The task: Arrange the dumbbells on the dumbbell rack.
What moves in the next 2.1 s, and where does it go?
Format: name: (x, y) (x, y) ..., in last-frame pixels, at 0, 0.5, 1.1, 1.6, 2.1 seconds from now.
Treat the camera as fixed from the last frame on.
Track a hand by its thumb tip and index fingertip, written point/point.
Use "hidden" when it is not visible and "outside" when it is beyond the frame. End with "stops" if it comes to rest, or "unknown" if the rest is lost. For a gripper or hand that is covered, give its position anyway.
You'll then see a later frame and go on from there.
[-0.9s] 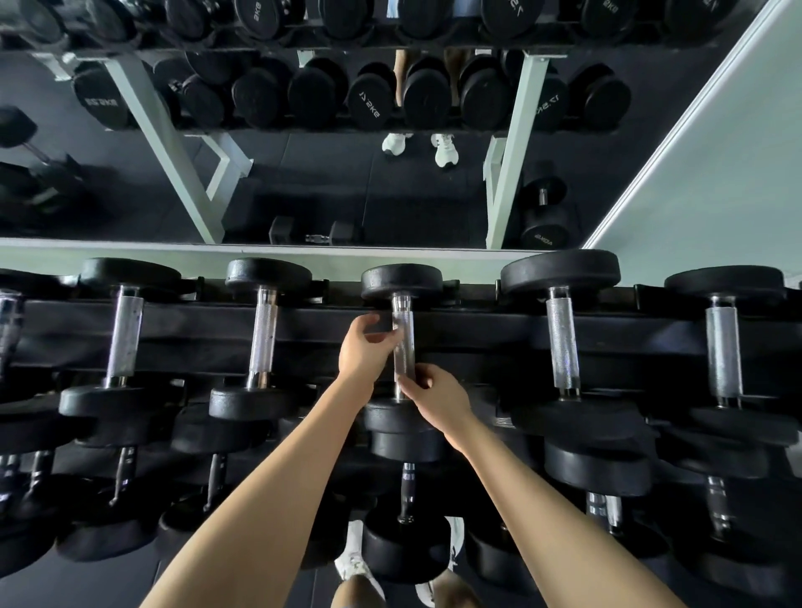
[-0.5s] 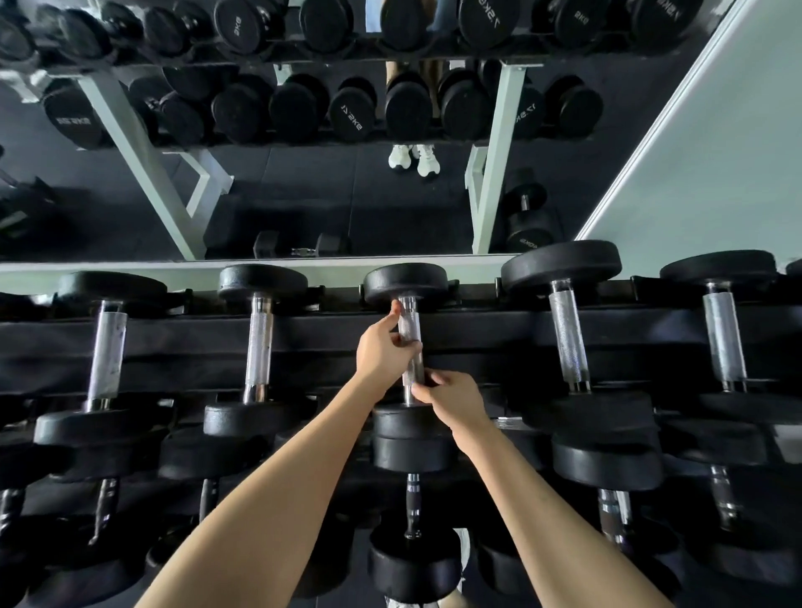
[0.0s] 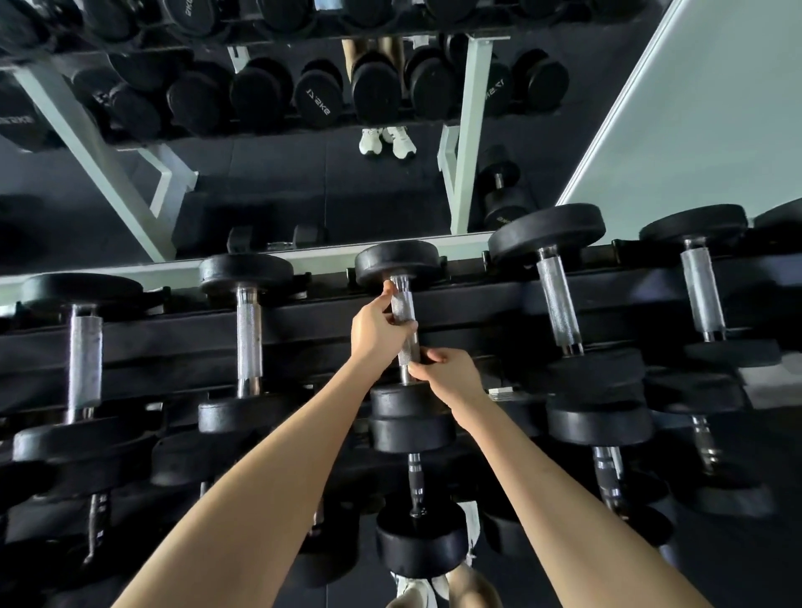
left hand: (412, 322)/(387, 281) (468, 292)/(463, 285) (562, 280)/(532, 261) (566, 284)/(530, 265) (703, 263)/(678, 274)
right hand: (411, 364)/(414, 355) (592, 314)/(593, 309) (562, 328)/(590, 346) (584, 324)/(574, 336) (696, 318)/(700, 312)

